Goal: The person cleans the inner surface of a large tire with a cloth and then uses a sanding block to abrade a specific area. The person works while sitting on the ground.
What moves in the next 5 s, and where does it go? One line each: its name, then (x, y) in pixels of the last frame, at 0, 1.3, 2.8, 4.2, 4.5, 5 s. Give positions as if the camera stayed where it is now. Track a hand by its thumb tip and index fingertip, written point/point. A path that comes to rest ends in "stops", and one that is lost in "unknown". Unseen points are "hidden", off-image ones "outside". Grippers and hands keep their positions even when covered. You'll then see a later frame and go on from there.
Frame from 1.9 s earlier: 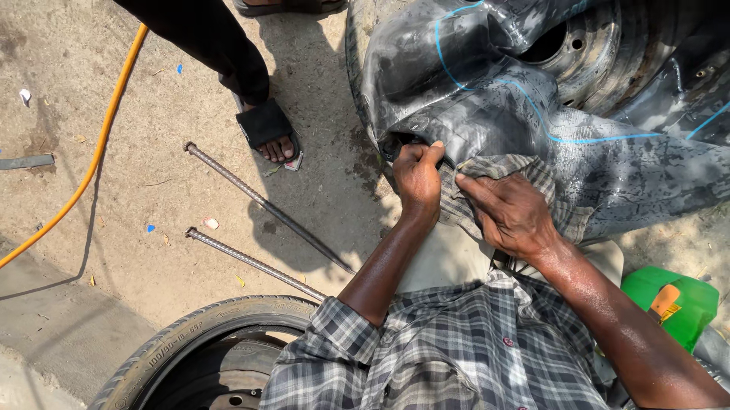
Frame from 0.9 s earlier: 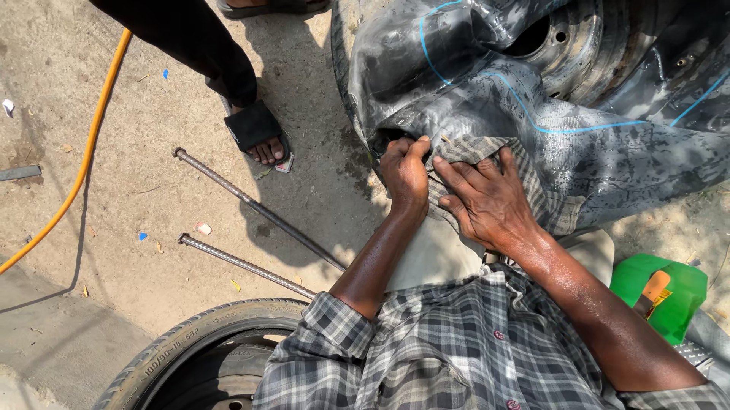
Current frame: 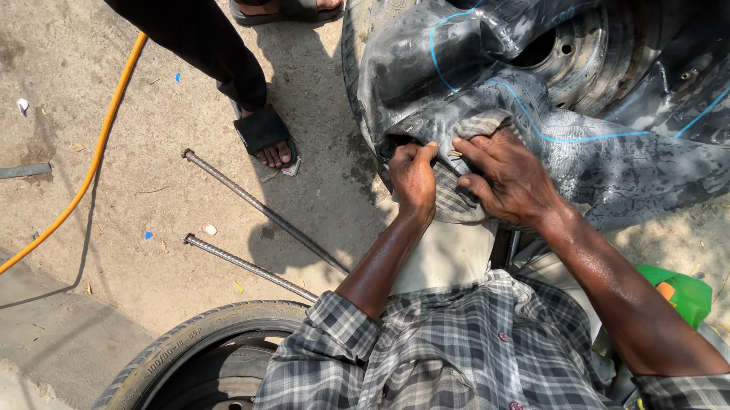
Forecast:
gray checked cloth: (473, 169) (510, 183) (469, 177) (488, 192) (468, 182) (490, 194)
right hand: (460, 176)/(458, 137) (466, 207)/(466, 179) (448, 172)/(481, 111) (482, 168)/(489, 134) (468, 166)/(474, 120) (519, 192)/(524, 167)

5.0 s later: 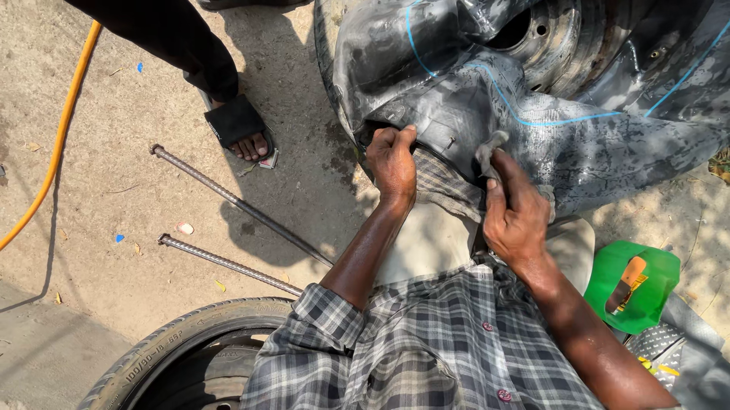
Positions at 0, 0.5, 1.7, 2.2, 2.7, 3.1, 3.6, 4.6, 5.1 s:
gray rubber inner tube with blue stripe: (527, 102) (530, 102) (532, 104) (535, 116) (541, 98) (536, 103) (546, 115) (537, 98) (576, 104)
gray checked cloth: (468, 186) (491, 183) (461, 176) (465, 197) (468, 204) stops
left hand: (410, 132)/(404, 154) (409, 130)/(401, 150) (411, 134)/(405, 153) (413, 133)/(404, 156) (419, 137)/(407, 143) (417, 202)/(404, 173) (425, 140)/(421, 148) (420, 131)/(418, 145) (354, 131)/(381, 137)
right hand: (494, 183)/(499, 157) (454, 192)/(450, 163) (470, 148)/(468, 115) (487, 161)/(496, 125) (502, 239)/(509, 227) (508, 210)/(510, 172) (512, 217)/(526, 181) (526, 199)/(548, 163) (686, 226)/(652, 181)

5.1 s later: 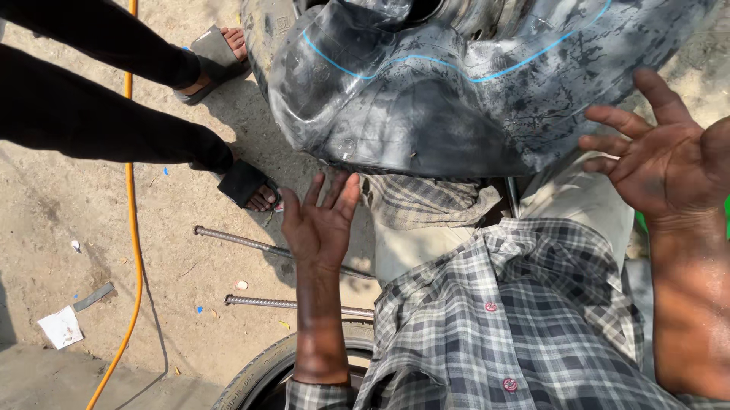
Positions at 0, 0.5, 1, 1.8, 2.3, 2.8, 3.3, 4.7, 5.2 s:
gray rubber inner tube with blue stripe: (473, 63) (461, 72) (441, 90) (456, 86) (448, 78) (449, 80) (449, 82) (430, 91) (457, 74)
left hand: (284, 192)/(320, 179) (411, 208)/(376, 170) (366, 221)/(341, 202) (374, 167)/(385, 173) (386, 188)/(416, 181) (395, 180)/(429, 183) (385, 184)/(415, 180) (340, 181)/(358, 181) (365, 165)/(386, 165)
right hand: (647, 137)/(599, 97) (465, 208)/(439, 196) (445, 191)/(442, 175) outside (450, 144)/(453, 115) (465, 127)/(472, 109) (534, 106)/(532, 96) (694, 208)/(699, 195) unknown

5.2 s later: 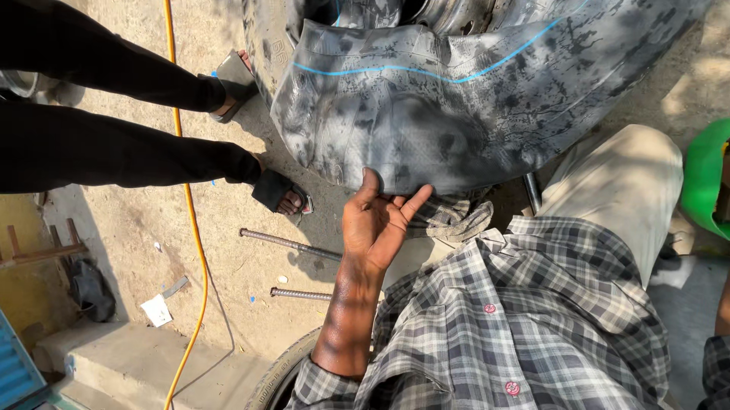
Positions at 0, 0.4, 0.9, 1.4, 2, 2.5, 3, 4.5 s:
gray rubber inner tube with blue stripe: (456, 66) (439, 72) (432, 84) (442, 84) (441, 75) (441, 79) stops
wooden sanding block: outside (712, 172) (683, 177) (563, 164) (485, 174) (465, 180) (489, 145) (469, 142)
left hand: (365, 170)/(388, 169) (370, 169)/(398, 161) (372, 201)/(386, 194) (418, 189)/(415, 181) (431, 194)/(426, 186) (441, 196)/(438, 201) (445, 195)/(447, 198) (439, 196)/(443, 195)

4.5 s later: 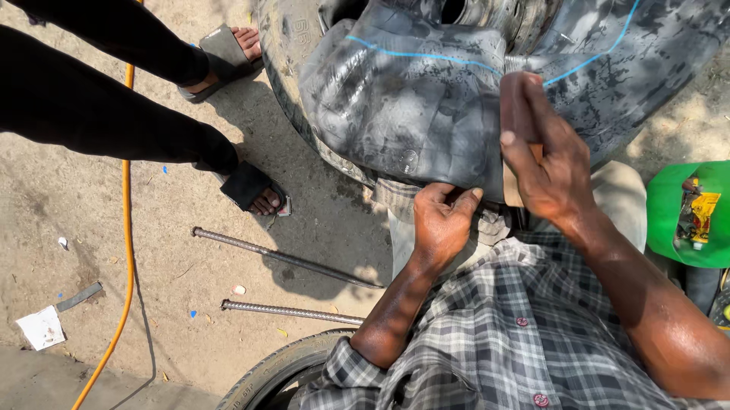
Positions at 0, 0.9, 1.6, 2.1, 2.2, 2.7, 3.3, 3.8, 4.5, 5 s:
gray rubber inner tube with blue stripe: (508, 74) (517, 89) (504, 87) (502, 82) (498, 91) (512, 89) (504, 75) (499, 82) (503, 91) (509, 74)
wooden sanding block: (520, 139) (536, 184) (514, 183) (489, 212) (484, 183) (523, 197) (494, 206) (498, 185) (511, 189) (502, 197)
left hand: (476, 189)/(478, 189) (466, 188)/(467, 179) (467, 185)/(472, 181) (466, 192)/(470, 188) (467, 192)/(471, 188) (482, 188)/(480, 184) (474, 181)/(478, 177) (474, 187)/(478, 186) (473, 191)/(475, 191) (473, 186)/(472, 192)
right hand: (497, 166)/(521, 110) (519, 164)/(543, 113) (490, 181)/(514, 124) (478, 201)/(497, 147) (478, 190)/(495, 135) (505, 188)/(524, 137) (487, 193)/(502, 147) (487, 184)/(500, 139) (499, 172)/(519, 127) (486, 186)/(497, 139)

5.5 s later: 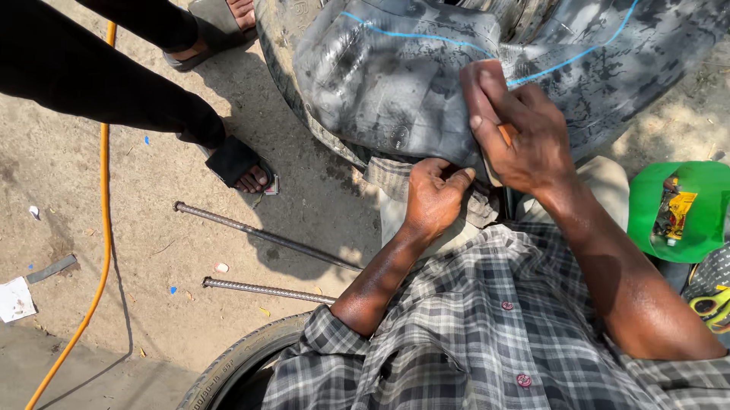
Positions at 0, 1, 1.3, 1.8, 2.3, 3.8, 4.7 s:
gray rubber inner tube with blue stripe: (508, 63) (527, 59) (532, 53) (528, 53) (516, 60) (505, 58) (491, 66)
wooden sanding block: (490, 120) (527, 136) (504, 102) (526, 136) (499, 195) (513, 121) (511, 120)
right hand: (490, 142)/(500, 94) (500, 138)/(519, 87) (495, 129)/(508, 84) (504, 138)/(523, 89) (494, 164)/(518, 112) (500, 145)/(518, 102) (488, 139)/(503, 94)

